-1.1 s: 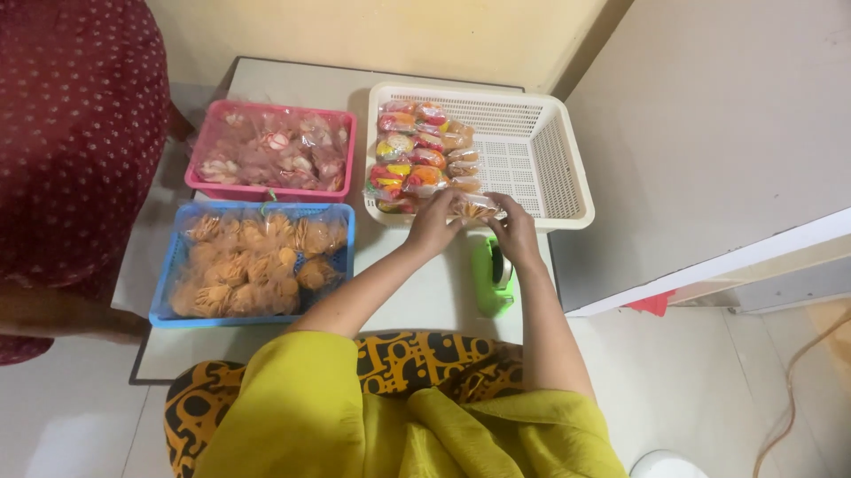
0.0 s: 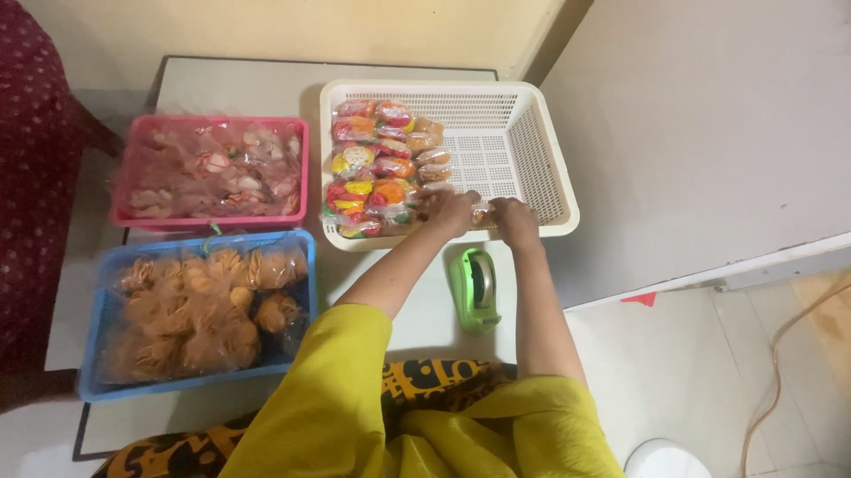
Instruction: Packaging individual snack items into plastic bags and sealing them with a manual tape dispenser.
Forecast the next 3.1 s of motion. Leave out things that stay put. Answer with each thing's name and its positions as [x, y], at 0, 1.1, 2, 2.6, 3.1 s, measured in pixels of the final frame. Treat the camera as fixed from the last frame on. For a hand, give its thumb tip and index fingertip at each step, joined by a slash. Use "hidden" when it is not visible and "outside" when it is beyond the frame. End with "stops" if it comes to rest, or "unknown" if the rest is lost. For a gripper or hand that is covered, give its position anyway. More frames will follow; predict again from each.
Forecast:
sealed clear packet of brown snacks: [481, 212] [472, 217] [428, 225] stops
left hand: [468, 217]/[474, 200] [466, 226]/[466, 223] [293, 322]/[297, 294] [300, 321]/[313, 295] [300, 325]/[315, 316]
right hand: [496, 216]/[489, 203] [488, 218]/[489, 203] [376, 289]/[369, 271] [361, 293]/[355, 275] [365, 291]/[360, 275]

